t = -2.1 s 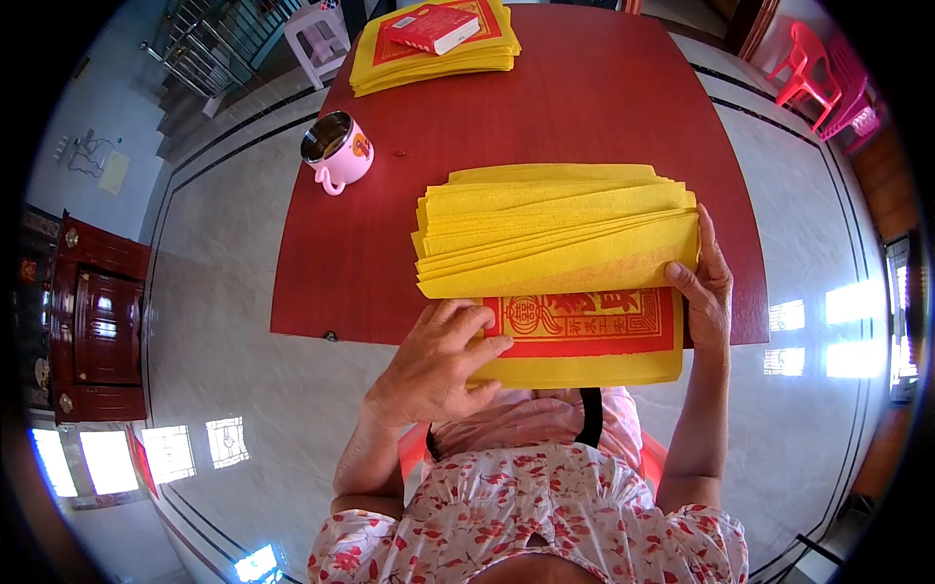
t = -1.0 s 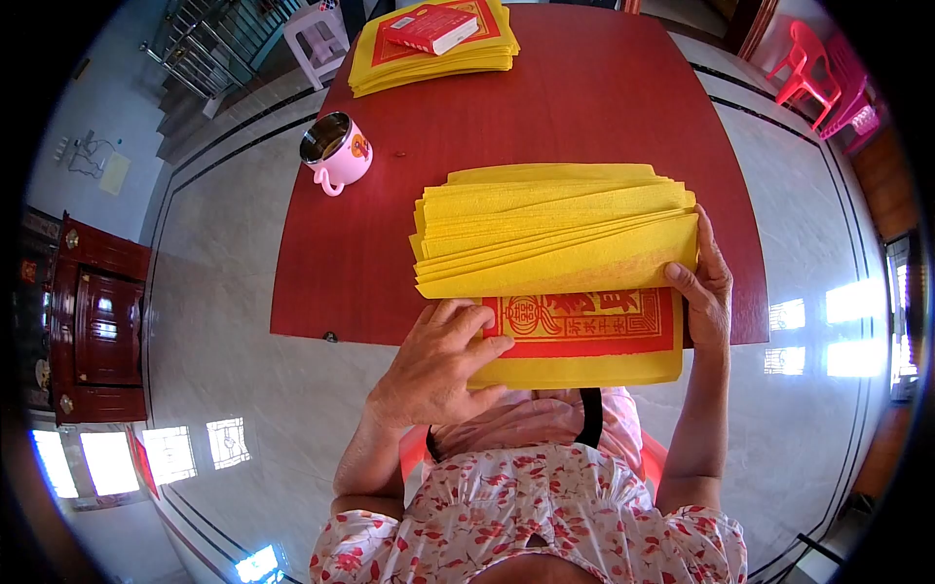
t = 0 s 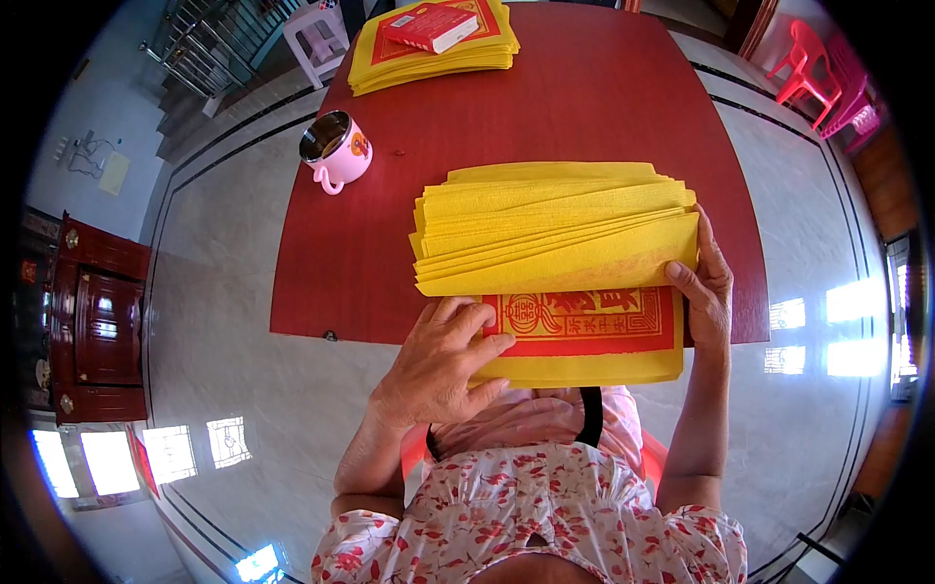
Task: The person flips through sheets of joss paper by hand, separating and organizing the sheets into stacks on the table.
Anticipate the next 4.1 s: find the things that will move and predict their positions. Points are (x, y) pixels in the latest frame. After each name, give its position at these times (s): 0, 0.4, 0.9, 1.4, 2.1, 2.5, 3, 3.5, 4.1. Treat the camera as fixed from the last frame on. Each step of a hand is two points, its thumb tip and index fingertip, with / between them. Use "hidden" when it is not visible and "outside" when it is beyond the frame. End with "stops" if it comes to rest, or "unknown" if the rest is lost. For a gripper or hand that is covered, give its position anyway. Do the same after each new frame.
left hand: (498, 387)/(507, 343) (499, 387)/(509, 341) (498, 386)/(509, 342) (499, 369)/(498, 360) (506, 375)/(504, 361) (513, 388)/(512, 357) (516, 379)/(514, 360) (497, 385)/(507, 347) (495, 384)/(509, 346)

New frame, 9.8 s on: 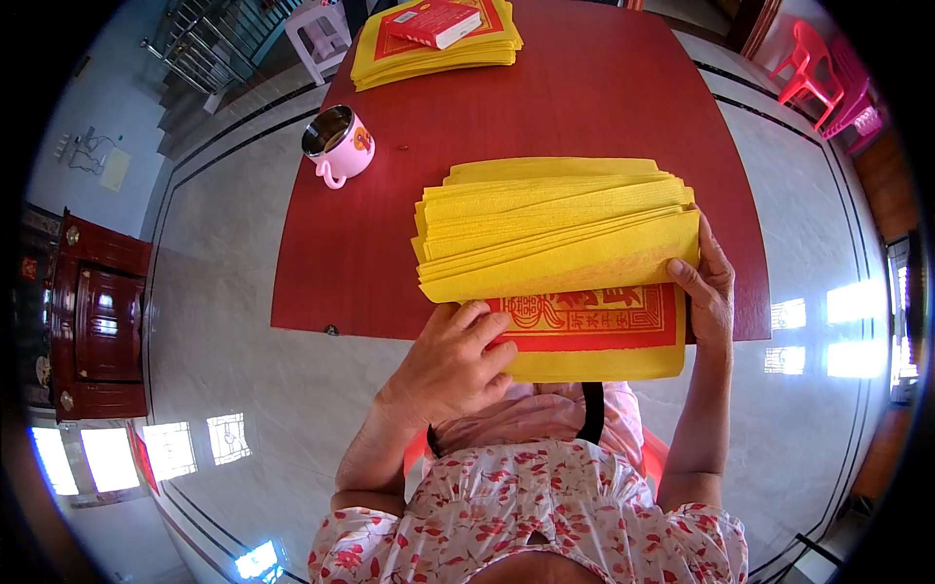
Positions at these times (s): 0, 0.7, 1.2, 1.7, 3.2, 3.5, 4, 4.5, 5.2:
stack of yellow joss paper with red print: (560, 267) (560, 267) (564, 265) (562, 267) (560, 267) (560, 267) (561, 267) (572, 264) (584, 262)
left hand: (503, 381)/(503, 355) (494, 378)/(503, 354) (446, 371)/(469, 324) (440, 359)/(458, 314) (484, 371)/(484, 339) (478, 372)/(482, 342) (473, 365)/(474, 359) (485, 368)/(472, 373) (526, 382)/(532, 362)

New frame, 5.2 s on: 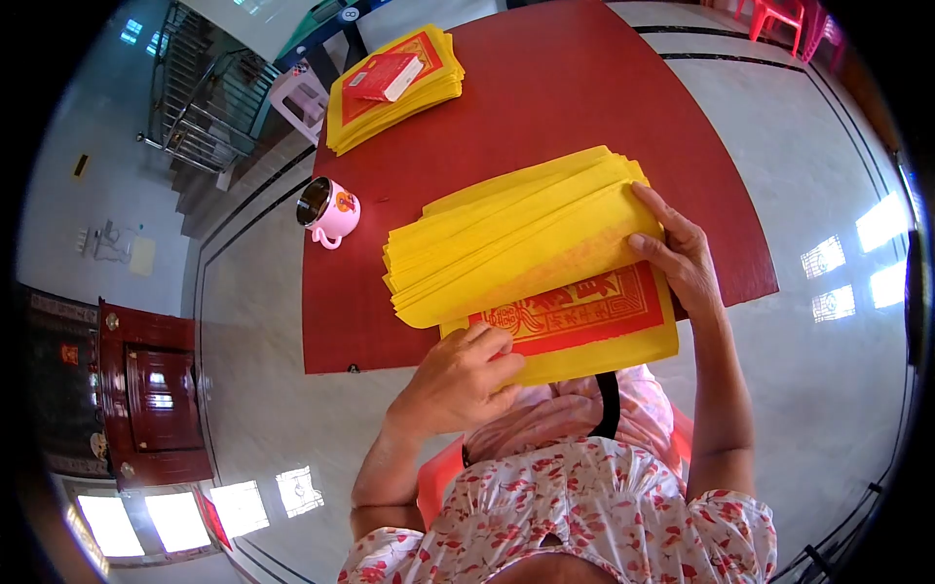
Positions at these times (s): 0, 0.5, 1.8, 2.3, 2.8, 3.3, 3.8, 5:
left hand: (510, 386)/(511, 366) (512, 381)/(516, 360) (435, 271)/(431, 270) (486, 372)/(486, 355) (484, 391)/(489, 354) (481, 388)/(488, 352) (474, 379)/(480, 353) (422, 298)/(415, 292)
right hand: (635, 234)/(632, 191) (637, 235)/(632, 194) (648, 233)/(634, 190) (638, 234)/(642, 187) (636, 238)/(627, 207) (636, 237)/(628, 207) (638, 237)/(628, 208) (644, 240)/(627, 222)

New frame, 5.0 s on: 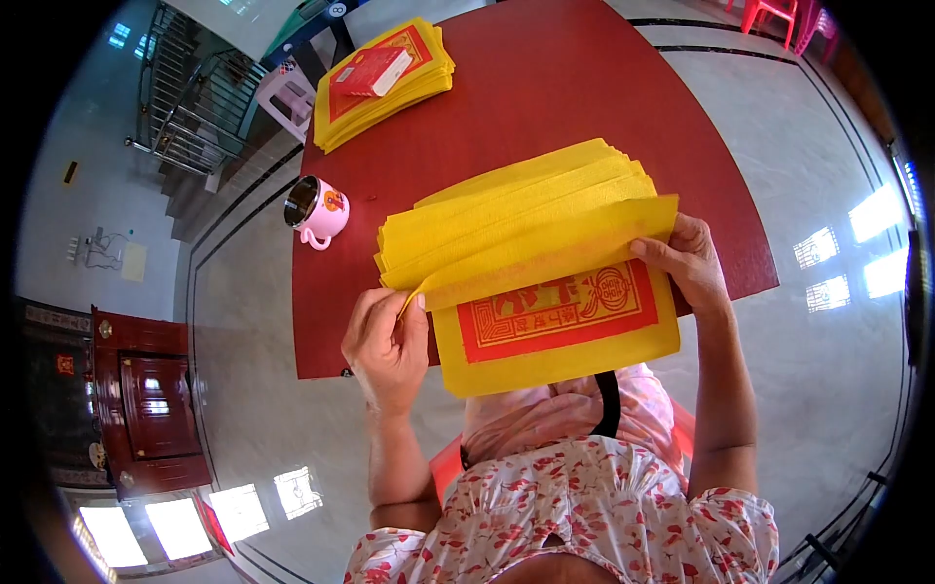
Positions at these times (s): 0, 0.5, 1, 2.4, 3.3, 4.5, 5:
left hand: (415, 301)/(408, 294) (479, 387)/(483, 358) (481, 390)/(484, 352) (427, 343)/(422, 334) (405, 339)/(391, 326) (478, 391)/(484, 352) (478, 382)/(480, 351)
right hand: (646, 236)/(627, 218) (637, 228)/(648, 165) (637, 231)/(644, 177) (641, 231)/(633, 194) (638, 240)/(635, 190) unknown

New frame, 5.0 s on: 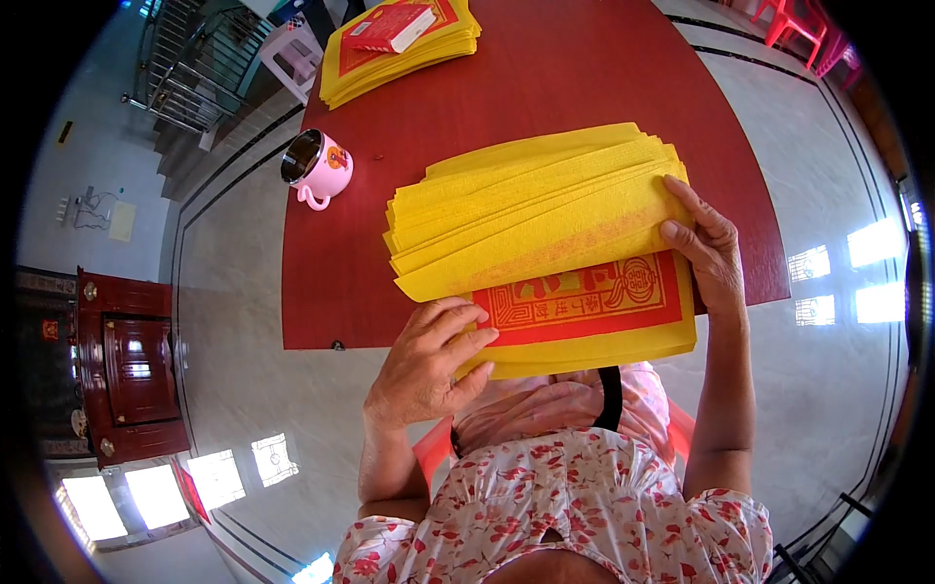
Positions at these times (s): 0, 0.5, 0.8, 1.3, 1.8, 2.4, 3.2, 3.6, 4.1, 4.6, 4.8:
left hand: (486, 367)/(491, 333) (465, 359)/(466, 332) (451, 343)/(447, 328) (434, 313)/(428, 307) (432, 310)/(423, 302) (484, 379)/(493, 340) (486, 379)/(496, 335) (485, 377)/(495, 336) (484, 369)/(489, 334) (486, 364)/(486, 352) (487, 363)/(486, 356)
right hand: (670, 225)/(666, 184) (670, 225)/(667, 184) (670, 225)/(665, 185) (724, 205)/(669, 185) (669, 235)/(664, 190) (671, 224)/(671, 183) (670, 223)/(665, 192) unknown

